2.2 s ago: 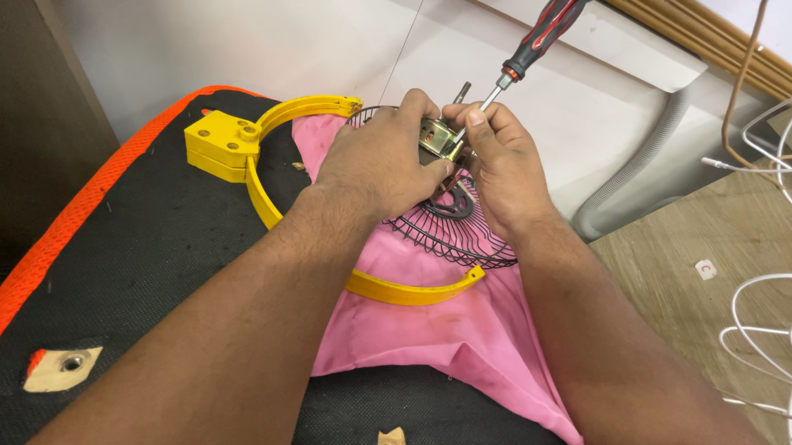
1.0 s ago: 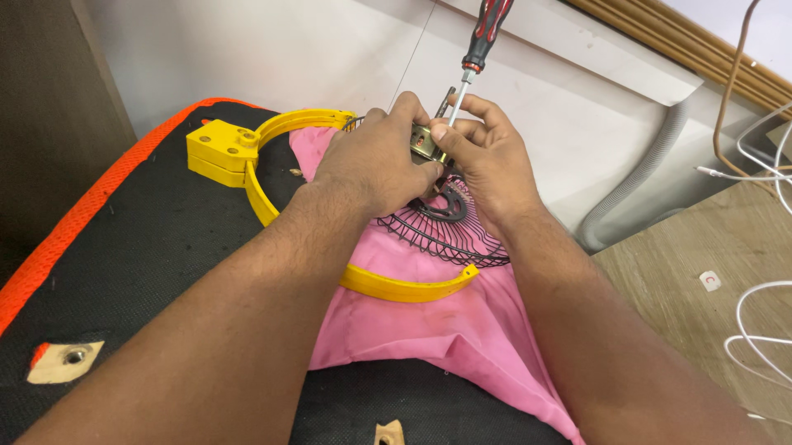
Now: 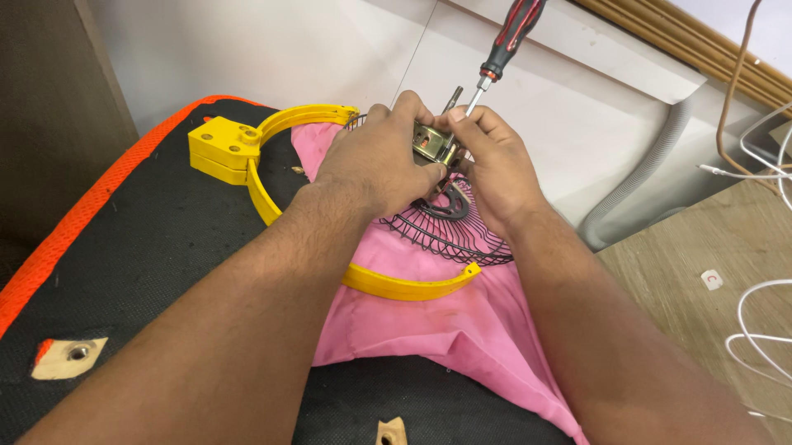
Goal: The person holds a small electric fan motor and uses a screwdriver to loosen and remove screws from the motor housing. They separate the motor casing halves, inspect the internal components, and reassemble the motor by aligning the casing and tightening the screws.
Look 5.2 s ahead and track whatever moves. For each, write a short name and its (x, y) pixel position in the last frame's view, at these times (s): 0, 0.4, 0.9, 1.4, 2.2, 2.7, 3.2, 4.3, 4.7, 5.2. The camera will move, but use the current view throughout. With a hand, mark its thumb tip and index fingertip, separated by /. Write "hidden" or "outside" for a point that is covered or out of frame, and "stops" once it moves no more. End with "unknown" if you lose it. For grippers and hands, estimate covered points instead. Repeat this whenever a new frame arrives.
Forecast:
red and black screwdriver: (495, 64) (496, 63) (497, 61) (503, 69) (495, 62) (498, 63) (512, 70) (538, 69) (540, 76) (555, 118)
left hand: (442, 176)/(419, 118) (441, 176)/(420, 119) (433, 196)/(424, 119) (434, 188)/(422, 118) (432, 186)/(421, 119) (432, 188)/(422, 119) (438, 184)/(420, 116) (442, 169)/(421, 108) (430, 174)/(411, 110) (431, 176)/(416, 112)
right hand: (458, 112)/(447, 123) (451, 111)/(449, 129) (462, 113)/(456, 127) (462, 116)/(457, 121) (461, 112)/(452, 120) (462, 116)/(464, 127) (473, 115)/(450, 107) (473, 115)/(458, 114) (459, 108)/(446, 119) (515, 112)/(498, 113)

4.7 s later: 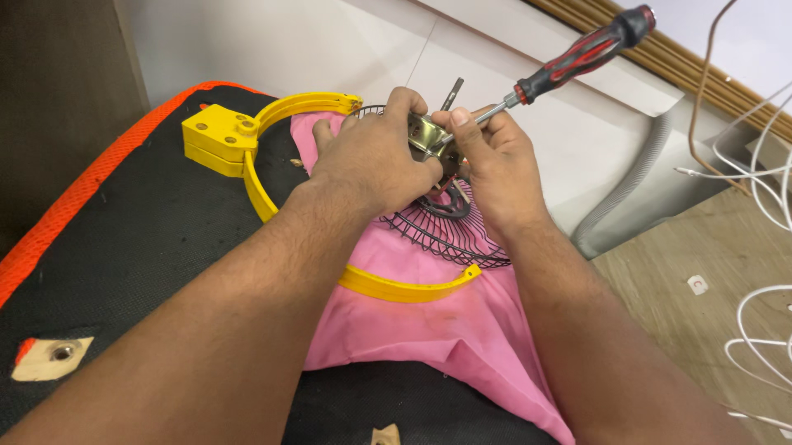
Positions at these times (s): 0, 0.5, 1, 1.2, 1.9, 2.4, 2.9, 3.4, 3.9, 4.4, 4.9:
red and black screwdriver: (544, 79) (557, 122) (503, 112) (523, 122) (500, 123) (465, 131) (462, 135) (461, 137) (483, 132) (457, 230) (452, 224)
metal fan motor: (432, 142) (433, 141) (434, 146) (432, 155) (415, 152) (415, 154) (415, 155) (415, 154) (411, 152) (411, 155) (420, 161)
left hand: (429, 174)/(412, 109) (431, 177)/(417, 111) (426, 159)/(417, 108) (421, 153)/(414, 124) (430, 183)/(387, 125) (419, 166)/(407, 123) (415, 141)/(415, 128) (416, 178)/(401, 122) (422, 163)/(391, 117) (427, 163)/(391, 109) (447, 162)/(401, 116)
right hand: (461, 108)/(447, 119) (516, 114)/(500, 115) (492, 129)/(453, 124) (502, 130)/(473, 126) (482, 136)/(450, 132) (453, 151)/(431, 156) (454, 153)/(435, 158) (452, 153)/(430, 158) (468, 165)/(451, 175) (449, 212)/(452, 220) (446, 195)/(441, 200)

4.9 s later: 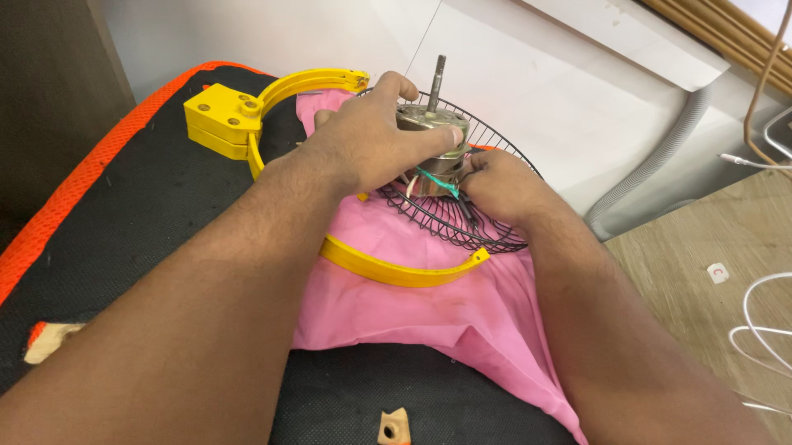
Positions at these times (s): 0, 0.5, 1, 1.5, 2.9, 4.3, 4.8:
red and black screwdriver: (467, 210) (467, 210) (465, 167) (463, 123) (556, 138) (544, 150) (527, 159)
metal fan motor: (431, 143) (430, 142) (406, 138) (415, 136) (417, 132) stops
left hand: (458, 144)/(410, 97) (462, 149)/(404, 99) (396, 82)/(385, 85) (432, 159)/(413, 73) (437, 152)/(393, 80) (434, 136)/(389, 87) (430, 149)/(389, 71)
right hand: (457, 180)/(453, 186) (461, 156)/(456, 130) (419, 189)/(434, 178) (482, 141)/(463, 157) (519, 102)/(489, 114) (497, 109)/(480, 120) (474, 127)/(491, 125)

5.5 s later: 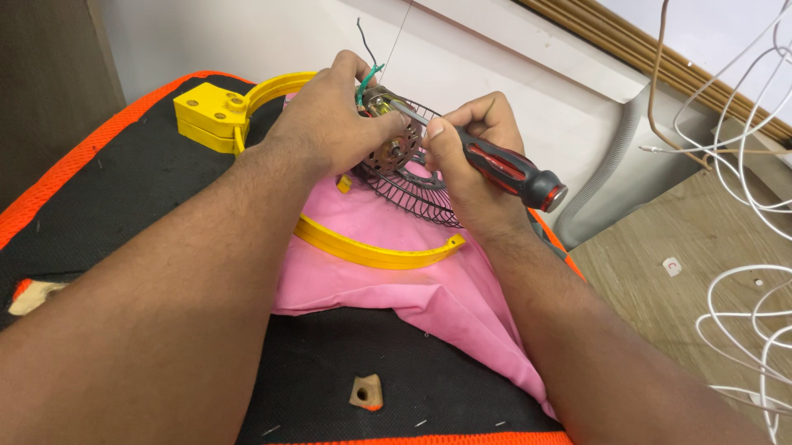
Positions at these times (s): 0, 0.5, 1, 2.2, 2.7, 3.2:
red and black screwdriver: (480, 153) (477, 154) (471, 154) (482, 146) (504, 134) (480, 152)
left hand: (399, 126)/(359, 81) (402, 142)/(361, 81) (396, 129)/(356, 84) (398, 130)/(359, 83) (409, 124)/(366, 79) (400, 128)/(366, 82)
right hand: (436, 124)/(454, 122) (430, 128)/(450, 126) (424, 131)/(445, 127) (422, 138)/(442, 119) (487, 107)/(475, 116) (435, 133)/(429, 123)

